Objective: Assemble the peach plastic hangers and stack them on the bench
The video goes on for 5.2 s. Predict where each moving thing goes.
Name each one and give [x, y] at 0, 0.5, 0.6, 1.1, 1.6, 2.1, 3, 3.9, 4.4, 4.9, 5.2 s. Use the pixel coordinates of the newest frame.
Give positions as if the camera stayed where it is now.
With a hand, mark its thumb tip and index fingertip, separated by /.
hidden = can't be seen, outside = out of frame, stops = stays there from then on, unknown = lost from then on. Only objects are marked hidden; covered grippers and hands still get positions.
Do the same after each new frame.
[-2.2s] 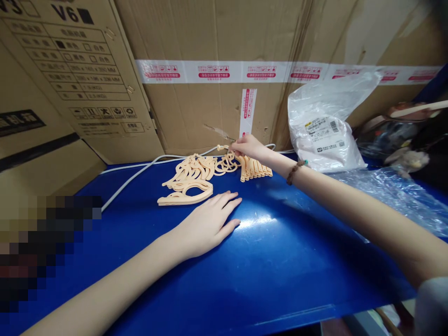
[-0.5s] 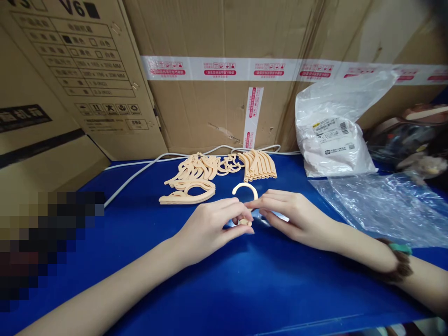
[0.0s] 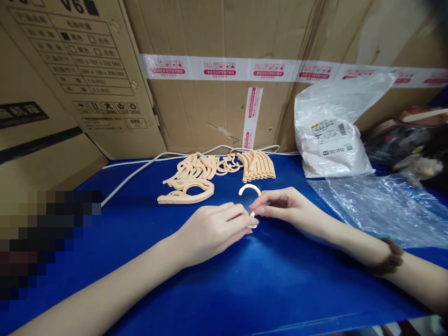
peach plastic hanger hook: [258, 192] [267, 182] [268, 182] [269, 181] [269, 182] [277, 172] [269, 177] [255, 201] [260, 189] stops
curved peach hanger arm: [245, 165] [245, 165] [245, 165] [245, 165] [255, 162] [250, 198] [239, 203] [245, 225] [234, 217] stops
left hand: [249, 229]/[255, 226] [241, 221]/[250, 216] [241, 217]/[245, 215] [251, 167]/[247, 170] [256, 160]/[252, 163] [237, 209]/[227, 213] [222, 206]/[219, 208] [250, 229]/[243, 223] [231, 220]/[229, 223] [223, 225]/[227, 222] [223, 227]/[228, 223]
right hand: [256, 211]/[249, 213] [262, 195]/[258, 193] [263, 193]/[258, 190] [265, 195]/[258, 192] [264, 197]/[258, 195] [272, 183]/[264, 179] [264, 191]/[260, 194] [249, 220]/[246, 222] [255, 205]/[249, 196] stops

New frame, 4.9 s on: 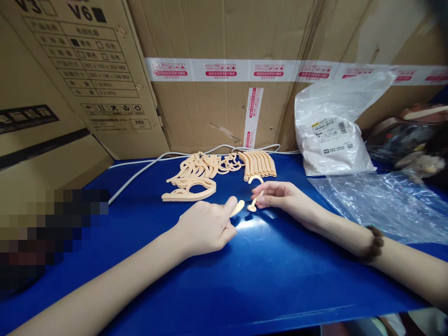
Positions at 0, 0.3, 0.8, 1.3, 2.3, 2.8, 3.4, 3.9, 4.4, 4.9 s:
curved peach hanger arm: [235, 210] [236, 212] [237, 210] [237, 209] [239, 212] [240, 215] [239, 208] [241, 209] [241, 212] [244, 218]
left hand: [225, 221]/[229, 218] [225, 222]/[230, 219] [225, 222]/[230, 220] [227, 222]/[230, 221] [226, 226]/[231, 222] [236, 223]/[235, 222] [240, 214]/[233, 215] [240, 215]/[237, 212] [240, 215]/[239, 209] [246, 221]/[242, 214]

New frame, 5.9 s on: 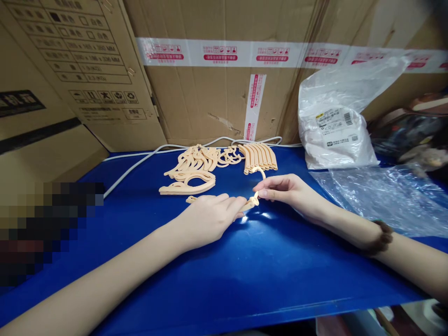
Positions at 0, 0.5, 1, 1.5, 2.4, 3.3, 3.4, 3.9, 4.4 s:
curved peach hanger arm: [244, 208] [237, 198] [239, 202] [242, 205] [241, 204] [242, 200] [242, 199] [242, 199] [244, 203]
left hand: [245, 214]/[240, 209] [237, 203]/[235, 202] [238, 208]/[232, 210] [241, 210]/[241, 206] [243, 210]/[237, 205] [244, 206]/[240, 200] [245, 205]/[240, 200] [246, 206]/[240, 201] [245, 210]/[241, 203]

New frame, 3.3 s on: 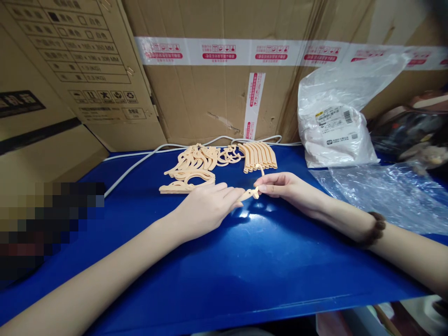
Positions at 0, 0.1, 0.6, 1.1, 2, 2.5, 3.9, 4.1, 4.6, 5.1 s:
peach plastic hanger hook: [262, 173] [262, 173] [262, 172] [262, 175] [253, 193] [266, 170] [265, 171] [266, 170] [264, 172] [261, 178]
curved peach hanger arm: [242, 198] [241, 197] [241, 198] [243, 201] [232, 180] [237, 197] [239, 201] [239, 201] [239, 203] [223, 211]
left hand: [243, 204]/[240, 198] [244, 203]/[239, 198] [246, 204]/[240, 199] [244, 208]/[241, 202] [234, 188]/[231, 183] [239, 202]/[231, 206] [244, 205]/[235, 203] [243, 206]/[235, 205] [241, 208]/[233, 210] [246, 207]/[247, 214]
right hand: [257, 190]/[253, 190] [258, 187]/[253, 187] [258, 188]/[254, 188] [256, 193]/[254, 193] [251, 206]/[248, 211] [257, 187]/[254, 187] [253, 189]/[252, 192] [255, 188]/[253, 193] [254, 189]/[253, 195] [256, 199]/[248, 201]

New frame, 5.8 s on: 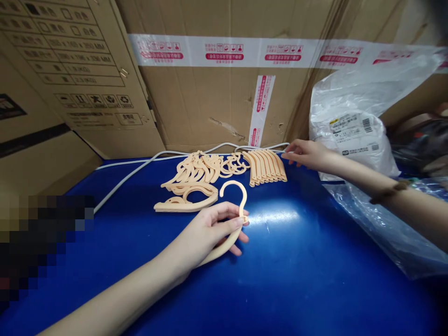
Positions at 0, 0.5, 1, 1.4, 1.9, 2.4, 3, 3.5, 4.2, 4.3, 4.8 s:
peach plastic hanger hook: [244, 195] [244, 190] [244, 193] [245, 191] [248, 195] [247, 193] [250, 193] [256, 204] stops
curved peach hanger arm: [222, 249] [224, 243] [216, 245] [217, 247] [217, 251] [218, 253] [221, 251] [231, 255] [247, 240] stops
curved peach hanger arm: [281, 164] [285, 164] [299, 170] [271, 211] [267, 220] [265, 222] [267, 224] [275, 209] [257, 204] stops
left hand: [252, 219]/[249, 219] [248, 211]/[254, 205] [247, 211]/[256, 206] [247, 209]/[255, 205] [248, 210]/[256, 206] [249, 213]/[258, 210] [250, 214]/[259, 206] [259, 233]/[262, 227] [262, 244]/[260, 251] stops
right hand: [281, 156]/[285, 156] [275, 160]/[279, 155] [291, 170]/[284, 172] [275, 216]/[265, 213] [275, 222]/[263, 215] [276, 225]/[262, 218] [276, 230]/[264, 221] [280, 221]/[267, 211] [276, 235]/[258, 217] [275, 236]/[257, 217] [273, 239]/[255, 220]

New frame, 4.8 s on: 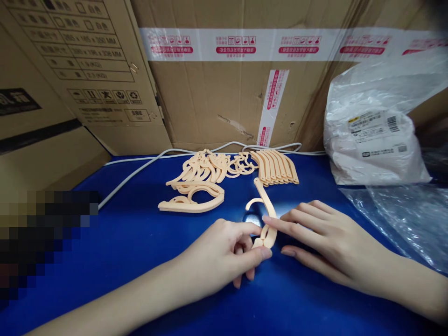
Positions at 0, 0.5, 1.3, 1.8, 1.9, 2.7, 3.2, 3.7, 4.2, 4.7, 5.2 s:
peach plastic hanger hook: [263, 205] [273, 204] [273, 208] [272, 211] [272, 212] [276, 219] [291, 216] [293, 208] [295, 205] [291, 206] [288, 210]
curved peach hanger arm: [255, 245] [250, 249] [281, 243] [283, 242] [282, 241] [282, 262] [298, 258] [285, 251] stops
curved peach hanger arm: [270, 207] [281, 205] [279, 200] [279, 204] [278, 203] [285, 206] [302, 205] [303, 194] [307, 192] [306, 193] [301, 199]
small peach hanger end piece: hidden hidden hidden hidden hidden [179, 172] [202, 163] [259, 243] [259, 238] [258, 245] [261, 251]
left hand: [274, 250]/[268, 260] [268, 257]/[267, 244] [253, 246]/[266, 242] [257, 233]/[268, 224] [240, 201]/[247, 193] [186, 167]/[179, 169] [204, 170]/[202, 155] [261, 247]/[250, 261] [259, 240]/[252, 256] [274, 256]/[251, 251] [269, 253]/[246, 247]
right hand: [286, 246]/[265, 224] [291, 235]/[279, 228] [295, 213]/[287, 216] [295, 211]/[289, 213] [296, 214]/[287, 213] [292, 267]/[288, 271] [301, 258]/[293, 260] [293, 254]/[278, 244] [296, 250]/[281, 240] [296, 251]/[281, 236] [290, 254]/[294, 261]

